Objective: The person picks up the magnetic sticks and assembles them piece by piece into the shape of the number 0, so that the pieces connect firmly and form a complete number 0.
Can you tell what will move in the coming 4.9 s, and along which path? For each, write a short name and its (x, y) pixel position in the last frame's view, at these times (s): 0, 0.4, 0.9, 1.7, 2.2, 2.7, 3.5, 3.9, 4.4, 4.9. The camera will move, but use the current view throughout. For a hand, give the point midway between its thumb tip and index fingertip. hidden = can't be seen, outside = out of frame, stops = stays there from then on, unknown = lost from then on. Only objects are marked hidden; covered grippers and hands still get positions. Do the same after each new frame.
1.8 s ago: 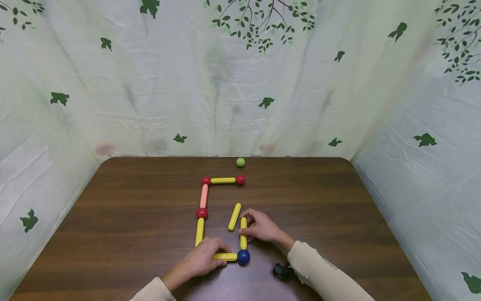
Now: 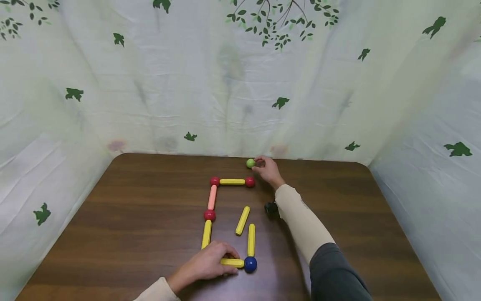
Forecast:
green magnetic ball: (250, 163) (250, 163) (250, 163) (252, 163) (259, 176) (260, 198) (253, 217) stops
left hand: (232, 267) (238, 257) (241, 253) (242, 251) stops
right hand: (246, 164) (241, 163) (240, 163) (243, 164) (250, 175) (252, 196) (244, 215) (243, 216) (239, 211) (234, 218)

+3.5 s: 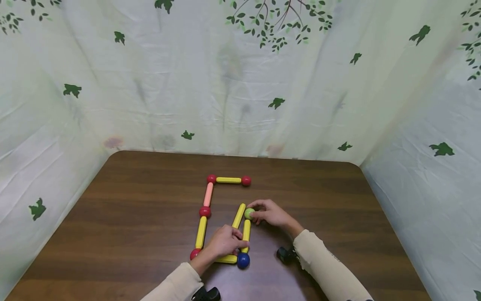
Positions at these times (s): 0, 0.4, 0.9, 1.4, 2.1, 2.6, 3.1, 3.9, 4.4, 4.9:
yellow magnetic stick: (238, 217) (238, 217) (238, 217) (237, 217) (233, 200) (248, 190) (248, 196) stops
right hand: (241, 212) (240, 213) (236, 208) (230, 215) (226, 201) (239, 184) (241, 191) stops

